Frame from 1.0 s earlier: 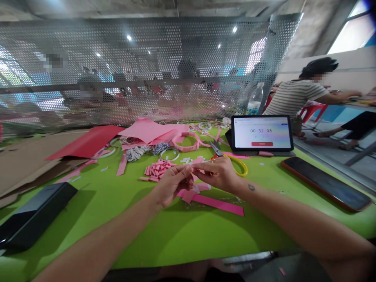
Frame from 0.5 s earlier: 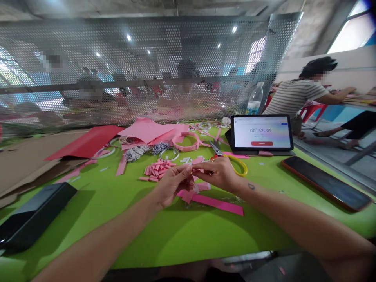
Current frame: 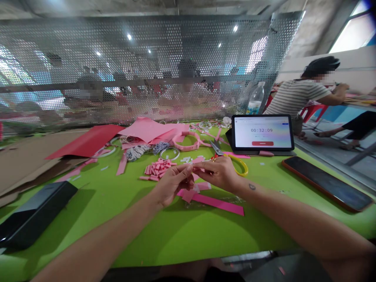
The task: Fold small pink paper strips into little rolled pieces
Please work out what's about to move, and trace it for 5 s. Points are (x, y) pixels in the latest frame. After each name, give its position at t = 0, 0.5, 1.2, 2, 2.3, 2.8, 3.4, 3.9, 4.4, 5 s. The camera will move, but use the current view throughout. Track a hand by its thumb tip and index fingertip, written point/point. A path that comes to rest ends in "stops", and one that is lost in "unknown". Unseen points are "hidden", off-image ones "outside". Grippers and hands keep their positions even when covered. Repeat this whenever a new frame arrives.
small pink paper strip: hidden (194, 176) (195, 176) (190, 169) (191, 174) (194, 178) (194, 181) stops
left hand: (193, 169)/(194, 175) (185, 164)/(187, 164) (161, 160)/(162, 156) (188, 166)/(188, 176) (193, 171)/(192, 174) (193, 178)/(199, 175) (193, 180)/(200, 178) (194, 183)/(201, 181) (196, 183)/(200, 182) (197, 182)/(200, 182)
right hand: (196, 172)/(192, 166) (197, 169)/(193, 157) (200, 174)/(202, 173) (200, 172)/(196, 172) (202, 176)/(194, 176) (198, 173)/(201, 174) (199, 176)/(202, 177) (201, 179)/(203, 181) (201, 179)/(206, 184) (197, 179)/(204, 186)

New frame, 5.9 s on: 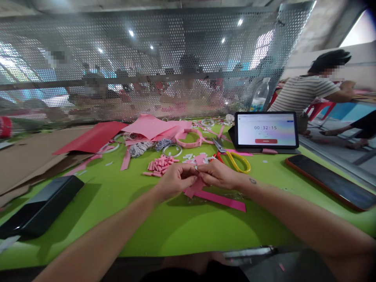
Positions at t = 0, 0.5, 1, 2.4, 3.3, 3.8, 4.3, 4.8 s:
small pink paper strip: (199, 179) (198, 179) (199, 180) (196, 175) (196, 172) stops
left hand: (198, 180)/(204, 179) (198, 180)/(203, 179) (199, 181)/(204, 180) (195, 166)/(195, 171) (195, 170)/(199, 169) (194, 170)/(195, 178) (195, 170)/(193, 180) (195, 171)/(192, 181)
right hand: (203, 177)/(206, 183) (202, 177)/(207, 181) (203, 177)/(207, 184) (198, 172)/(200, 175) (200, 171)/(199, 172) (200, 172)/(201, 174) stops

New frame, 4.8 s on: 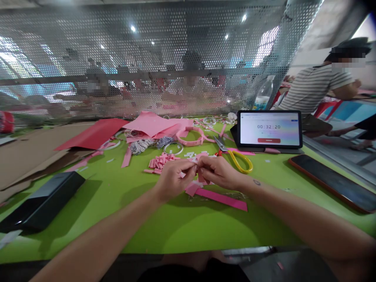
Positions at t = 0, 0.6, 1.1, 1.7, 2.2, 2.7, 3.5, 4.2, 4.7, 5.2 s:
small pink paper strip: (200, 172) (199, 168) (201, 158) (196, 162) (196, 161) (196, 162) (197, 163) (196, 160) (198, 160) (197, 165)
left hand: (196, 169)/(193, 180) (189, 164)/(188, 173) (195, 172)/(200, 171) (196, 164)/(197, 166) (196, 165)/(201, 165) (195, 162)/(200, 165) (195, 162)/(199, 167) (193, 159)/(197, 162) (195, 163)/(196, 158) (196, 164)/(197, 162)
right hand: (203, 172)/(202, 174) (202, 166)/(203, 169) (207, 154)/(208, 157) (201, 165)/(202, 159) (200, 167)/(199, 165) (199, 167)/(201, 164) (199, 171)/(198, 168) (200, 161)/(199, 162) (202, 155)/(203, 161) (200, 158)/(203, 162)

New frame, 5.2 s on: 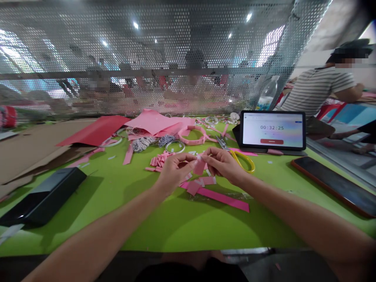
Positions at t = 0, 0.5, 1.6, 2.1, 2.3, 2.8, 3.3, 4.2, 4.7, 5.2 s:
left hand: (198, 164)/(200, 161) (198, 164)/(201, 164) (193, 156)/(197, 163) (199, 161)/(200, 160) (198, 162)/(200, 160) (199, 162)/(201, 161) (197, 163)/(202, 164) (201, 166)/(203, 166) (201, 165)/(205, 167) (201, 167)/(207, 166)
right hand: (203, 157)/(205, 161) (201, 163)/(204, 161) (205, 167)/(201, 164) (203, 164)/(200, 164) (202, 164)/(202, 163) (202, 166)/(199, 162) (202, 167)/(201, 164) (201, 168)/(204, 162) (202, 167)/(200, 161) (206, 168)/(203, 164)

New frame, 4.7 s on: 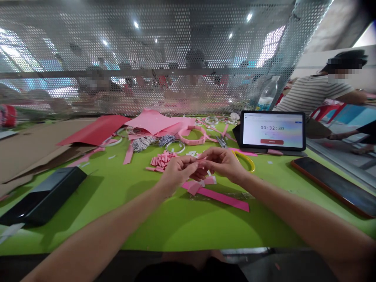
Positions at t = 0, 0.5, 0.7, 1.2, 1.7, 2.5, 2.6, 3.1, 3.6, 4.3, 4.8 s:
left hand: (201, 165)/(205, 167) (201, 167)/(207, 166) (201, 167)/(207, 165) (201, 166)/(207, 165) (200, 165)/(202, 164) (201, 165)/(203, 168) (200, 165)/(204, 167) (201, 166)/(202, 173) (199, 163)/(199, 173) (161, 155)/(168, 146) (195, 187)/(191, 181)
right hand: (202, 167)/(200, 161) (206, 168)/(203, 164) (205, 165)/(204, 165) (204, 168)/(203, 165) (202, 170)/(198, 160) (202, 168)/(196, 162) (202, 168)/(196, 162) (202, 169)/(196, 164) (201, 167)/(196, 160) (200, 180)/(201, 175) (207, 182)/(198, 178)

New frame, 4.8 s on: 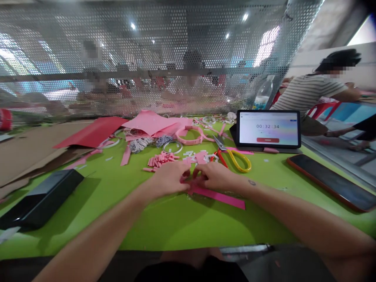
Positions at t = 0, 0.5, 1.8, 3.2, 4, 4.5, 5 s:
small pink paper strip: (191, 186) (191, 185) (194, 159) (195, 175) (196, 175) (191, 157) (191, 160)
left hand: (192, 187)/(188, 181) (195, 194)/(193, 183) (191, 167)/(195, 164) (197, 173)/(199, 178) (197, 172)/(199, 178) (193, 161)/(193, 160) (194, 161)/(195, 163)
right hand: (204, 181)/(195, 178) (201, 187)/(196, 181) (200, 165)/(199, 163) (201, 170)/(207, 179) (205, 170)/(209, 176) (208, 157)/(214, 163) (200, 170)/(197, 163)

